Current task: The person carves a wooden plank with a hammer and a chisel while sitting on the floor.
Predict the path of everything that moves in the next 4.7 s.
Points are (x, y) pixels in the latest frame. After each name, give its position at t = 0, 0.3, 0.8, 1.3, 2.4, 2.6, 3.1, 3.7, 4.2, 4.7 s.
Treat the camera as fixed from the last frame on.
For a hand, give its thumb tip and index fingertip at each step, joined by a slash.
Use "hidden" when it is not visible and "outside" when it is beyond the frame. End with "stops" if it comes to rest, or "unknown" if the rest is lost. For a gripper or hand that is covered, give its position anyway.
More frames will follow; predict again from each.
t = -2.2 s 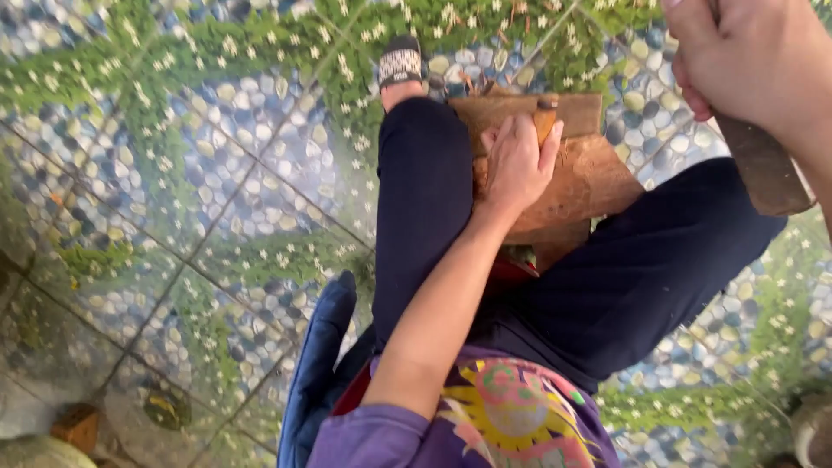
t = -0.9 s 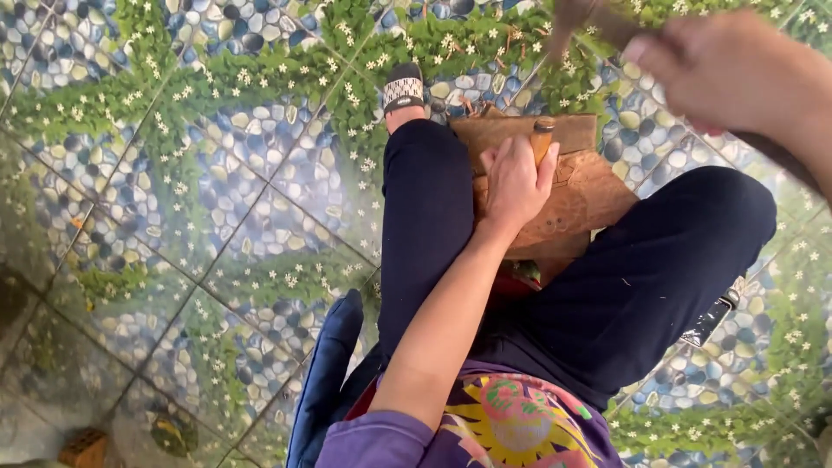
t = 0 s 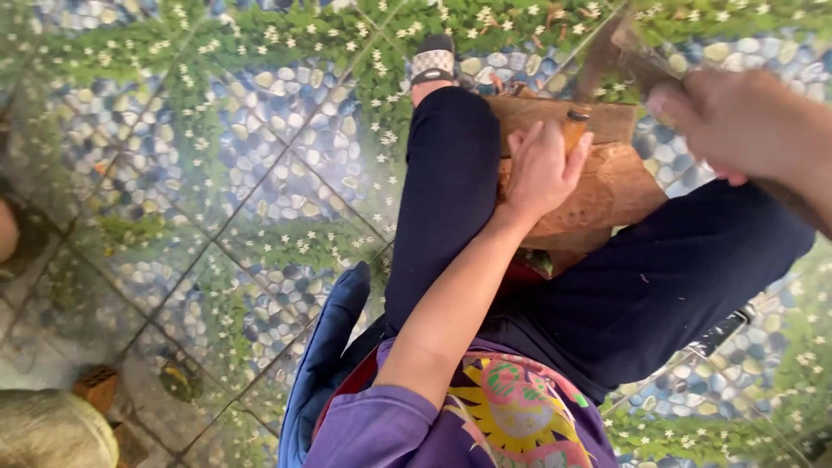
claw hammer with wooden handle: (676, 94) (676, 100) (667, 98) (760, 159) (721, 108) (730, 81) (705, 101) (775, 110) (782, 131) (757, 127)
chisel with orange handle: (571, 138) (567, 136) (568, 139) (563, 137) (568, 144) (567, 146) (574, 146) (570, 150) (547, 161) (551, 192)
left hand: (588, 138)/(562, 155) (584, 138)/(561, 148) (585, 141)/(560, 151) (579, 140)/(556, 151) (584, 148)/(562, 159) (583, 149)/(559, 158) (589, 153)/(565, 163) (588, 152)/(571, 162) (566, 159)/(551, 164) (585, 178)/(547, 190)
right hand: (656, 97)/(700, 136) (652, 99)/(695, 136) (643, 93)/(682, 135) (699, 29)/(732, 125) (678, 61)/(713, 112) (698, 59)/(750, 99) (676, 95)/(714, 139) (768, 52)/(750, 98) (794, 54)/(762, 98) (772, 36)/(739, 82)

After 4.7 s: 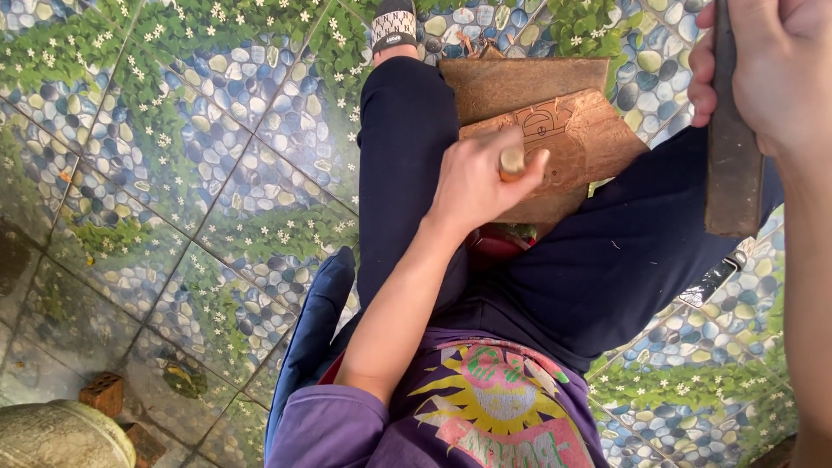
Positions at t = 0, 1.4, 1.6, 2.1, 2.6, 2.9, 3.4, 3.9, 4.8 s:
claw hammer with wooden handle: (728, 78) (664, 65) (634, 53) (636, 33) (634, 27) (633, 24) (654, 84) (752, 81) (721, 85)
chisel with orange handle: (510, 172) (505, 106) (503, 102) (511, 108) (517, 107) (520, 127) (526, 135) (503, 115) (506, 133)
left hand: (543, 153)/(506, 169) (530, 78)/(522, 99) (523, 77)/(513, 105) (526, 94)/(511, 121) (533, 101)/(520, 121) (533, 123)/(520, 137) (540, 128)/(527, 145) (522, 93)/(510, 132) (533, 112)/(506, 145)
right hand: outside/(707, 28) outside/(653, 33) (593, 38)/(617, 75) (607, 60)/(658, 62) outside/(692, 9) (619, 56)/(645, 51) (644, 121)/(683, 95) (704, 93)/(745, 98) (677, 91)/(713, 108)

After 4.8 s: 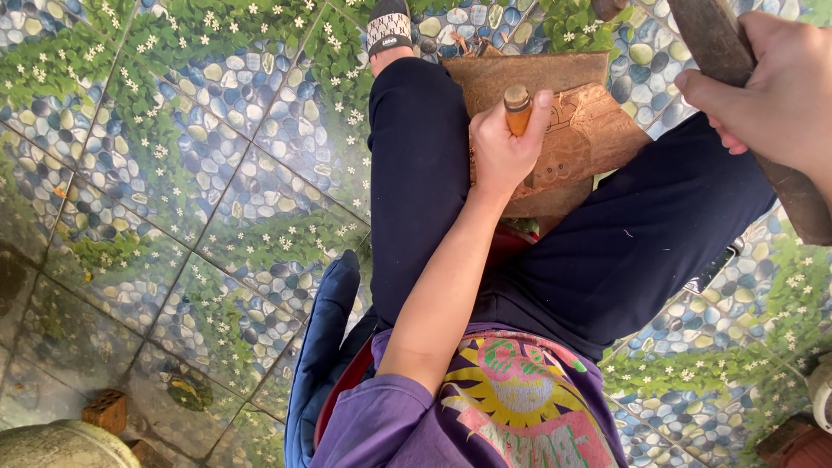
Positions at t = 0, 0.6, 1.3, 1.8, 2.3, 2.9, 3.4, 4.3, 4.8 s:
claw hammer with wooden handle: (728, 65) (716, 66) (735, 21) (652, 69) (756, 41) (773, 51) (757, 45) (765, 120) (683, 2)
chisel with orange handle: (517, 122) (518, 111) (522, 105) (544, 127) (518, 120) (537, 128) (529, 129) (521, 99) (530, 102)
left hand: (545, 99)/(517, 134) (546, 100)/(529, 79) (546, 90)/(536, 110) (561, 112)/(554, 127) (540, 102)/(534, 109) (562, 108)/(551, 129) (556, 111)/(553, 122) (538, 86)/(528, 86) (546, 98)/(529, 108)
right hand: (684, 73)/(721, 88) (678, 81)/(714, 96) (683, 24)/(704, 67) (648, 96)/(678, 81) (693, 28)/(727, 82) (712, 33)/(747, 111) (696, 40)/(715, 57) (675, 29)/(684, 73) (652, 30)/(718, 71)

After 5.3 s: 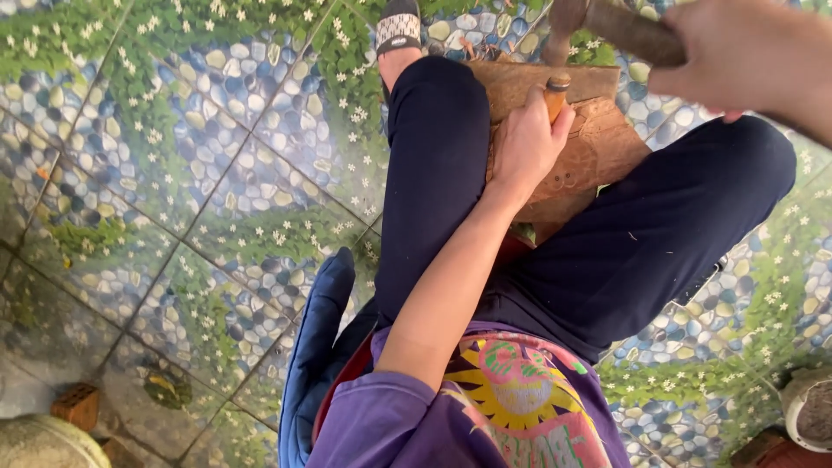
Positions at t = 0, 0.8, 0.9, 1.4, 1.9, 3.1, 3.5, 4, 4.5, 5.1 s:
claw hammer with wooden handle: (670, 49) (667, 85) (693, 72) (711, 85) (680, 85) (702, 42) (691, 34) (682, 28) (682, 26) (713, 21)
chisel with orange handle: (553, 107) (566, 115) (566, 121) (545, 123) (557, 169) (519, 127) (521, 130) (509, 129) stops
left hand: (567, 108)/(549, 116) (578, 118)/(563, 110) (580, 126)/(566, 120) (564, 115)/(547, 121) (580, 155)/(561, 160) (548, 120)/(532, 124) (547, 121)/(535, 123) (532, 121)/(521, 123) (532, 126)/(518, 130) (525, 129)/(514, 129)
right hand: (657, 77)/(679, 71) (661, 111)/(687, 106) (676, 100)/(697, 97) (678, 102)/(713, 105) (652, 99)/(691, 103) (657, 19)/(679, 84) (644, 10)/(666, 80) (634, 9)/(660, 84) (630, 4)/(674, 97) (651, 18)/(680, 58)

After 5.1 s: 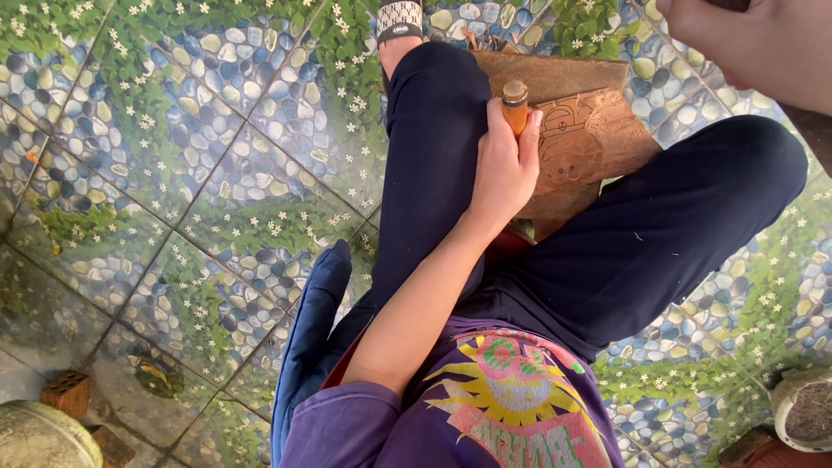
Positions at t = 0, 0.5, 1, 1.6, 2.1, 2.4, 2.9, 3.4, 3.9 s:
claw hammer with wooden handle: (741, 7) (640, 65) (701, 20) (732, 21) (710, 10) (654, 44) (650, 70) (687, 59) (734, 66)
chisel with orange handle: (515, 120) (521, 123) (526, 113) (525, 111) (531, 123) (523, 129) (529, 121) (543, 142) (533, 158)
left hand: (536, 119)/(524, 119) (544, 122)/(531, 126) (545, 119)/(531, 129) (546, 121)/(532, 125) (550, 124)/(532, 132) (547, 128)/(531, 127) (550, 135)/(534, 140) (574, 144)/(534, 148) (558, 133)/(526, 161)
right hand: (675, 2)/(703, 46) (650, 75)/(681, 33) (641, 67)/(628, 27) (677, 52)/(688, 22) (690, 36)/(706, 4) (638, 80)/(684, 41) (663, 108)/(678, 81) (659, 65)/(691, 64) (692, 60)/(706, 79)

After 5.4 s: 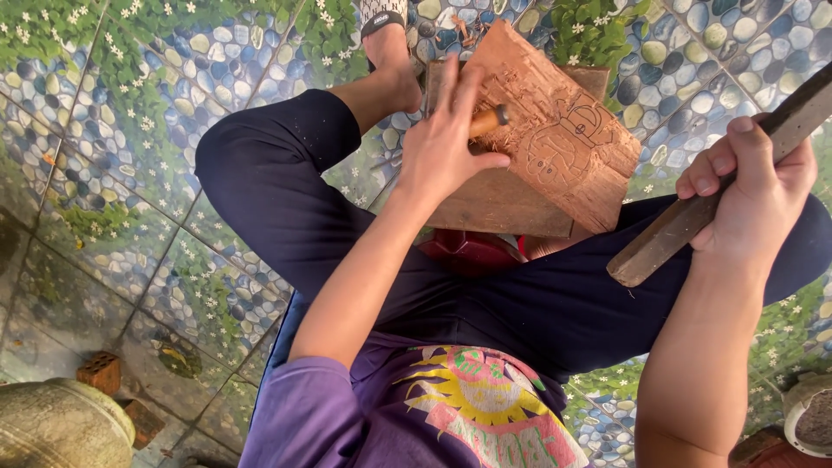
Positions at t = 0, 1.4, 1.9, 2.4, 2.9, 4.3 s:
claw hammer with wooden handle: (761, 149) (745, 159) (762, 170) (739, 129) (721, 98) (723, 117)
chisel with orange handle: (477, 126) (464, 148) (465, 159) (509, 141) (485, 133) (486, 201)
carved reddish wooden plank: (546, 127) (545, 135) (556, 139) (561, 135) (546, 128) (546, 128)
left hand: (509, 161)/(481, 74) (488, 154)/(462, 84) (494, 171)/(469, 105) (504, 164)/(538, 86) (520, 147)/(498, 113) (473, 178)/(483, 182)
right hand: (739, 122)/(747, 139) (725, 126)/(735, 139) (729, 148)/(739, 166) (705, 113)/(709, 124) (680, 86)/(689, 97) (686, 98)/(697, 111)

